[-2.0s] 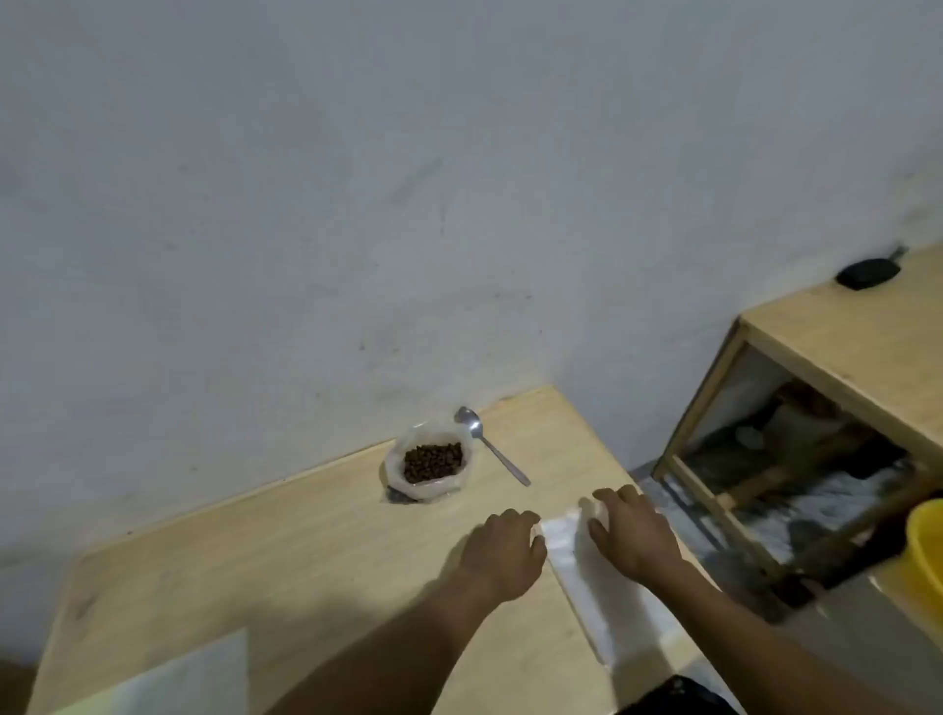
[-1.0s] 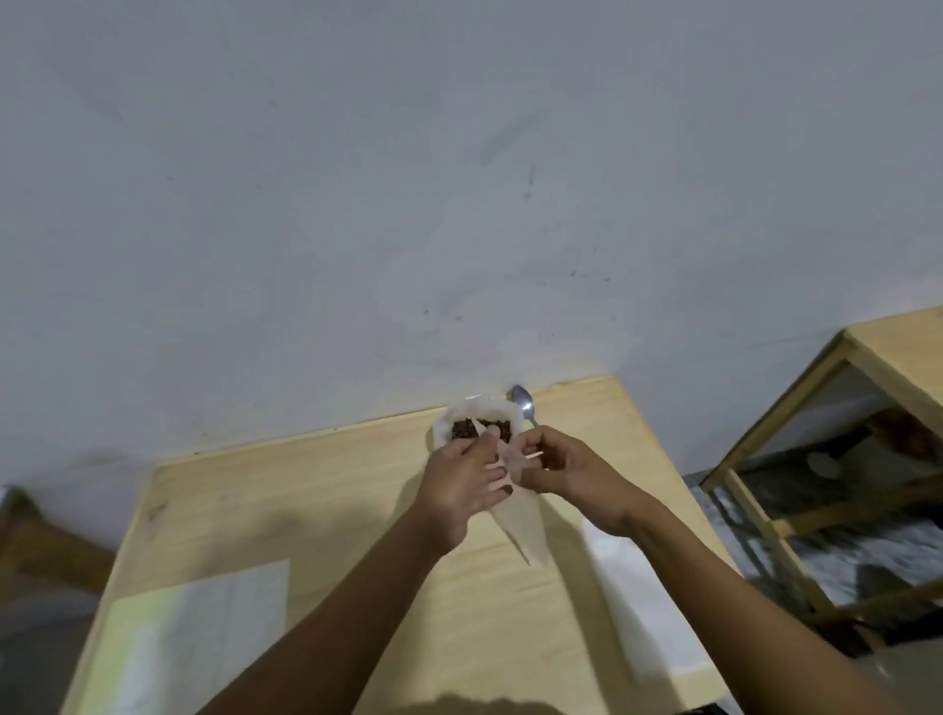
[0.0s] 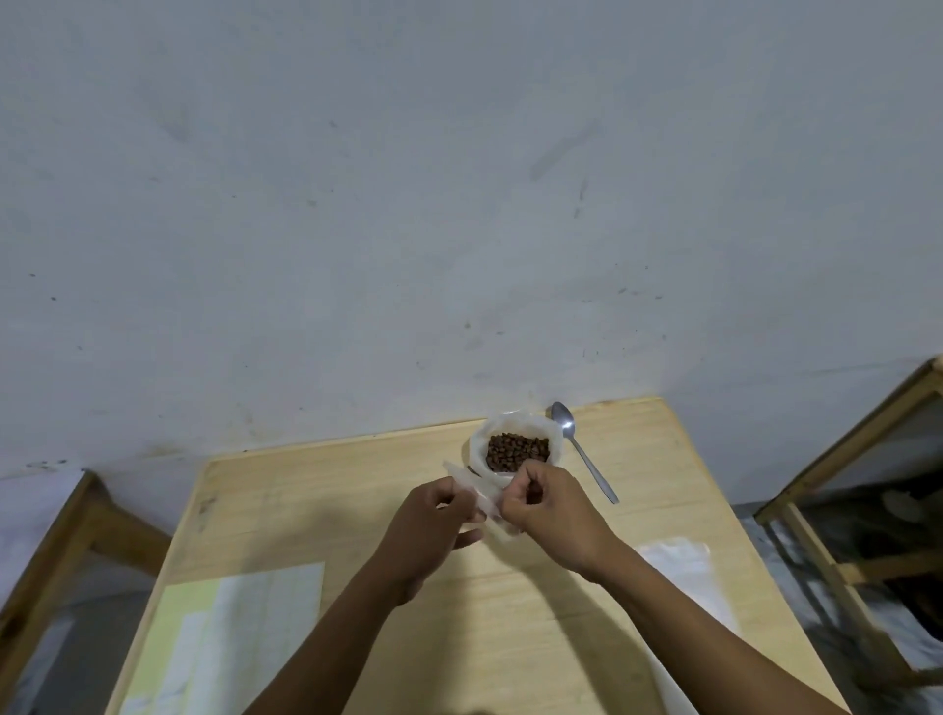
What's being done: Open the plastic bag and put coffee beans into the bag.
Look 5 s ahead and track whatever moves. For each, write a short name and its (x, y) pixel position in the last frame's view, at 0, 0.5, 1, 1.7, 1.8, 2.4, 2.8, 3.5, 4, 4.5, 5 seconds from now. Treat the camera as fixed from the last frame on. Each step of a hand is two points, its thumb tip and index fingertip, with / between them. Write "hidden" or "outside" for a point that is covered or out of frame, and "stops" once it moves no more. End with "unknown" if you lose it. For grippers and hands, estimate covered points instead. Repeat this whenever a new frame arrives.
metal spoon: (582, 451) (582, 451) (582, 451) (582, 451) (582, 451) (582, 451) (582, 451) (571, 438) (581, 430) (565, 418) (549, 439)
clear plastic zip bag: (482, 498) (451, 482) (449, 479) (465, 475) (471, 478) (441, 517) (360, 572) (441, 464) (450, 453) (442, 461) (444, 460)
left hand: (471, 490)/(480, 514) (459, 501)/(454, 522) (471, 479)/(476, 508) (456, 509)/(442, 508) (458, 506)/(459, 472) (470, 513)/(462, 457) (416, 548)/(406, 494) (466, 474)/(448, 428) (470, 460)/(452, 421) (468, 469)/(450, 431) (473, 475)/(452, 435)
right hand: (504, 504)/(509, 506) (485, 490)/(489, 504) (476, 492)/(484, 511) (513, 482)/(483, 460) (522, 484)/(487, 455) (483, 482)/(484, 494) (439, 508)/(433, 516) (587, 460)/(589, 461) (599, 445)/(601, 447) (586, 401)/(589, 401) (576, 440)/(562, 432)

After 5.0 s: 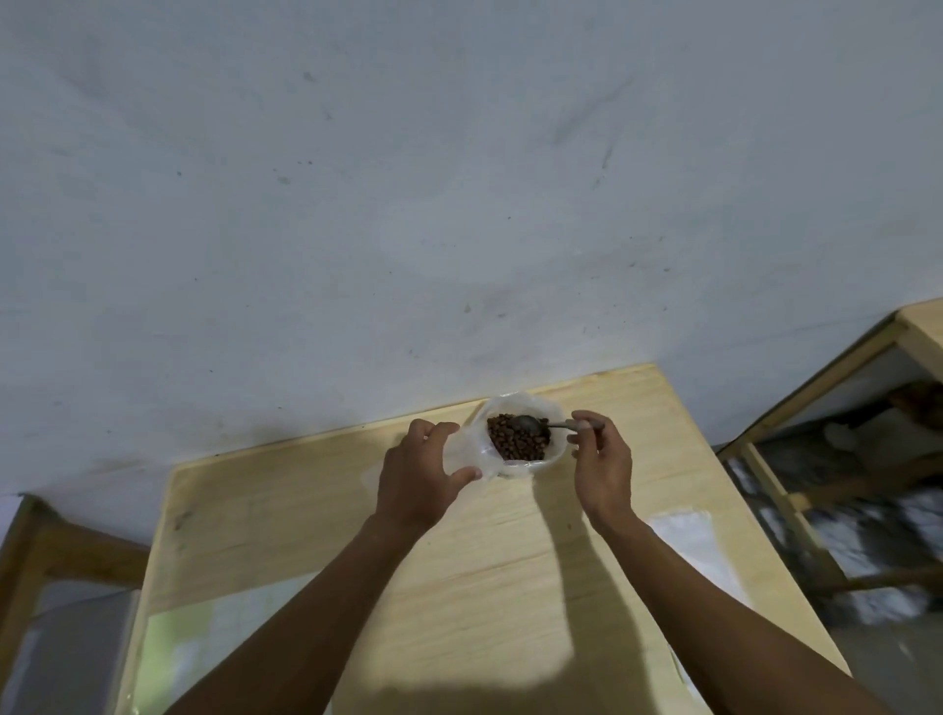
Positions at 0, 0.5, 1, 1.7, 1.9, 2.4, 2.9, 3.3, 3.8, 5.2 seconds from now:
metal spoon: (557, 425) (564, 433) (550, 416) (561, 396) (562, 422) (559, 452) (544, 423) (511, 425) (516, 422) (506, 557)
clear plastic zip bag: (454, 460) (450, 461) (451, 465) (440, 465) (442, 466) (451, 461) (440, 464) (429, 465) (417, 463) (427, 509)
left hand: (483, 470)/(455, 427) (477, 474)/(450, 431) (481, 461)/(450, 418) (463, 467)/(436, 428) (466, 474)/(438, 432) (476, 474)/(446, 430) (462, 468)/(431, 426) (455, 456)/(421, 412) (440, 457)/(406, 416) (401, 457)/(394, 441)
right hand: (586, 424)/(571, 417) (603, 431)/(588, 421) (600, 401)/(581, 395) (612, 390)/(595, 384) (596, 420)/(582, 414) (597, 451)/(580, 444) (595, 416)/(580, 409) (559, 419)/(542, 414) (570, 413)/(556, 408) (458, 464)/(443, 441)

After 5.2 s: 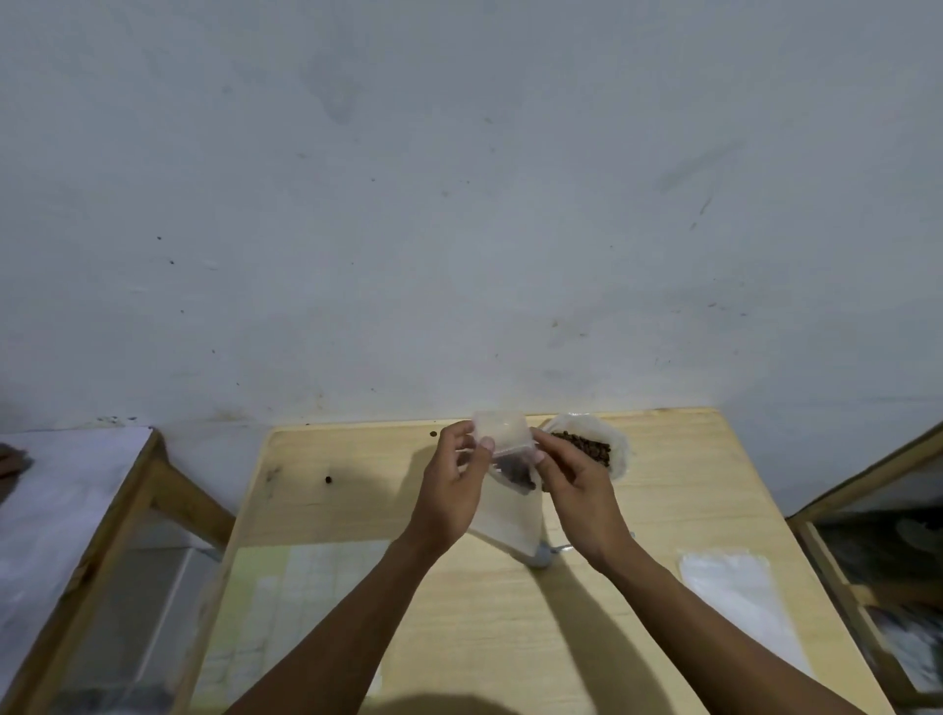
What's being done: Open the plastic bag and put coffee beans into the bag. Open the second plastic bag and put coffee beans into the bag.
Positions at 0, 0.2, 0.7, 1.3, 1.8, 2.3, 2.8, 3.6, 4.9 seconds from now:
clear plastic zip bag: (507, 484) (499, 492) (479, 501) (466, 543) (443, 572) (435, 609) (458, 665) (477, 640) (477, 640)
clear plastic zip bag: hidden hidden hidden hidden hidden hidden hidden (761, 648) (640, 501)
left hand: (486, 438)/(479, 425) (490, 440)/(471, 427) (458, 446)/(454, 450) (455, 470)/(453, 477) (417, 495)/(418, 501) (402, 565)/(388, 543) (420, 661)/(419, 585) (589, 608)/(597, 593) (632, 452)/(635, 466)
right hand: (537, 451)/(525, 429) (524, 444)/(511, 435) (493, 442)/(495, 445) (473, 475)/(476, 484) (472, 488)/(485, 504) (487, 589)/(482, 531) (507, 658)/(507, 592) (701, 589)/(704, 574) (642, 491)/(624, 487)

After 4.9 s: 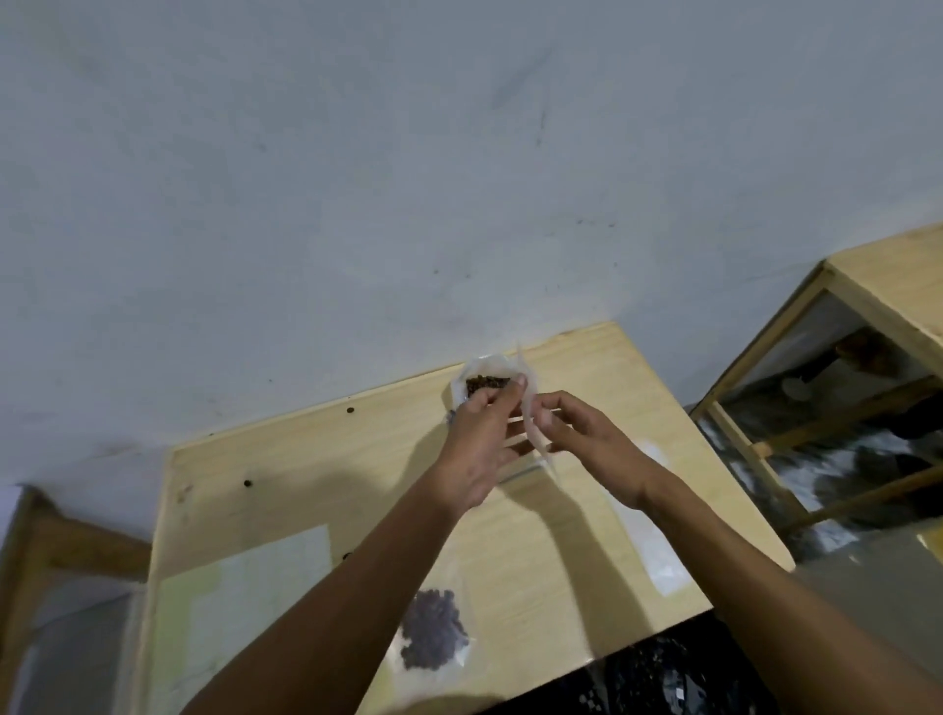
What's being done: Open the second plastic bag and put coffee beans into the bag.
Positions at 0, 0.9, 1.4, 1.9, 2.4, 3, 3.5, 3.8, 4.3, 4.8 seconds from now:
metal spoon: (519, 473) (519, 473) (519, 473) (519, 473) (519, 473) (519, 473) (519, 473) (519, 473) (493, 484) (494, 487)
clear plastic zip bag: (533, 420) (447, 399) (447, 389) (428, 373) (426, 381) (441, 409) (413, 402) (413, 425) (400, 469) (400, 471)
left hand: (522, 377)/(530, 390) (456, 375)/(450, 400) (450, 402)/(452, 419) (440, 396)/(457, 409) (423, 398)/(414, 390) (421, 419)/(436, 404) (432, 408)/(410, 362) (418, 427)/(403, 397) (412, 455)/(399, 433) (411, 453)/(396, 430)
right hand: (533, 411)/(522, 411) (456, 394)/(449, 412) (473, 397)/(486, 413) (459, 392)/(458, 413) (455, 395)/(442, 389) (481, 396)/(441, 386) (450, 369)/(444, 370) (470, 384)/(458, 397) (521, 482)/(522, 477) (511, 481)/(512, 481)

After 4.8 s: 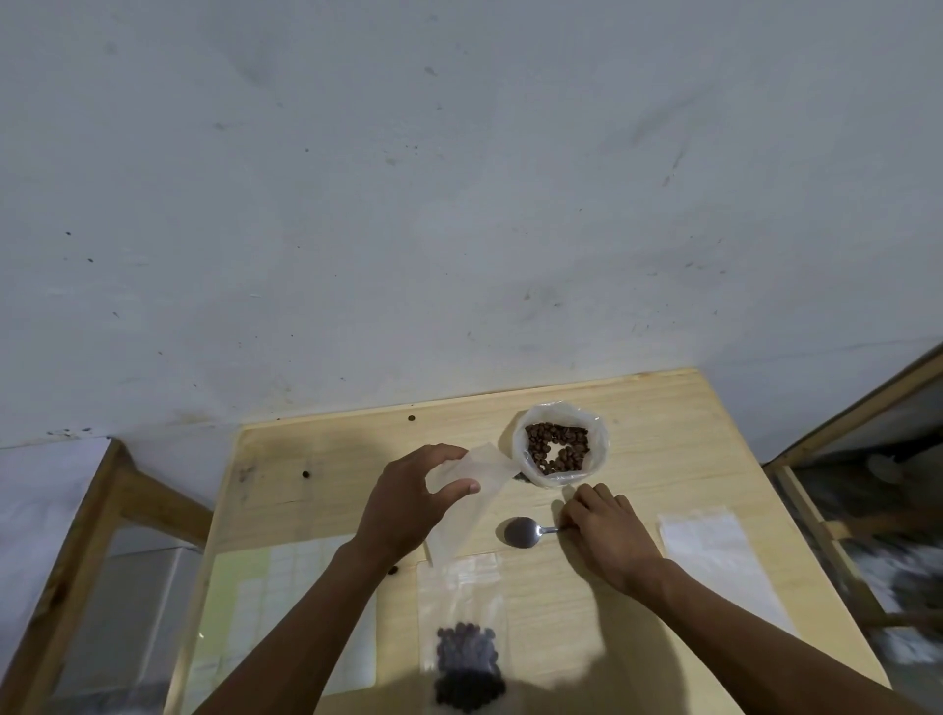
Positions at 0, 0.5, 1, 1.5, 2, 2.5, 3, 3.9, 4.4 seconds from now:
metal spoon: (551, 529) (580, 422) (594, 417) (590, 455) (600, 413) (565, 397) (614, 435) (598, 413) (567, 399)
clear plastic zip bag: (466, 501) (455, 485) (503, 457) (509, 459) (491, 467) (491, 465) (511, 455) (504, 450) (489, 463)
left hand: (478, 483)/(464, 454) (469, 465)/(457, 441) (503, 458)/(495, 436) (510, 458)/(500, 434) (504, 451)/(488, 424) (507, 448)/(487, 420) (519, 459)/(503, 425) (510, 457)/(494, 424) (500, 446)/(479, 418)
right hand: (570, 526)/(569, 526) (607, 445)/(592, 427) (622, 423)/(610, 406) (610, 460)/(593, 451) (638, 412)/(618, 404) (599, 386)/(591, 380) (646, 438)/(634, 434) (639, 410)/(630, 405) (609, 392)/(597, 386)

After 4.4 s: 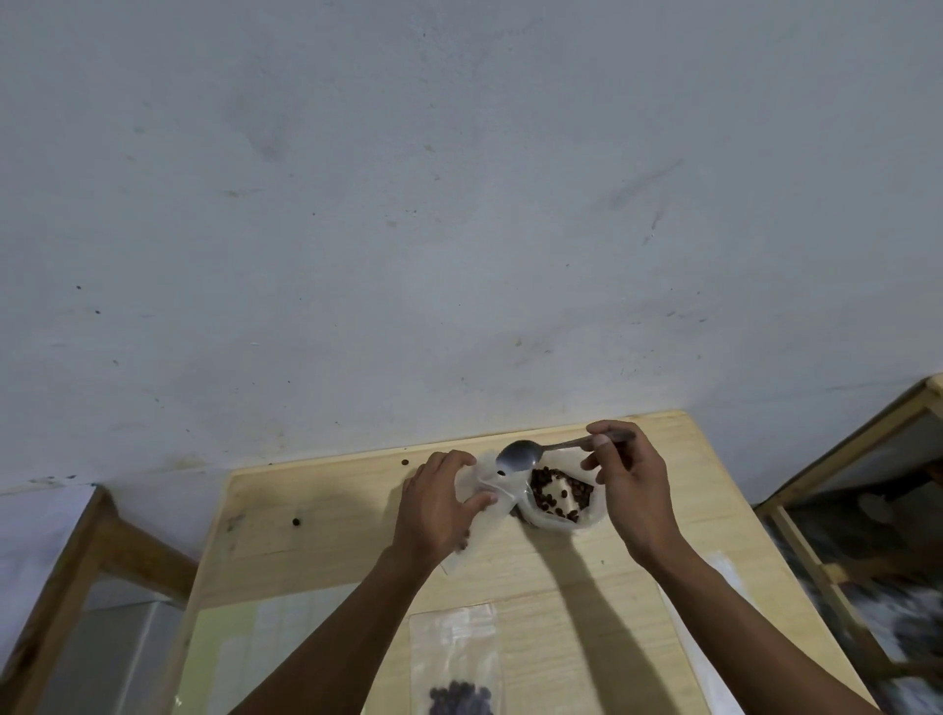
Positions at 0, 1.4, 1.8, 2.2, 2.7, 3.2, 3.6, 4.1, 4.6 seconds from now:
metal spoon: (560, 445) (556, 584) stops
clear plastic zip bag: (483, 509) (483, 520) (513, 493) (506, 508) (505, 514) (502, 521) (488, 522) (476, 550) (454, 677)
left hand: (494, 491)/(473, 462) (496, 505)/(470, 474) (499, 497)/(470, 463) (476, 471)/(476, 466) (478, 481)/(480, 478) (481, 485)/(484, 488) (454, 480)/(457, 483) (436, 537)/(439, 529) (411, 656)/(406, 620)
right hand: (600, 438)/(588, 432) (556, 505)/(548, 488) (538, 476)/(535, 457) (528, 481)/(529, 462) (525, 484)/(527, 488) (507, 484)/(510, 489) (522, 485)/(529, 490) (511, 499)/(514, 511) (507, 665)/(488, 605)

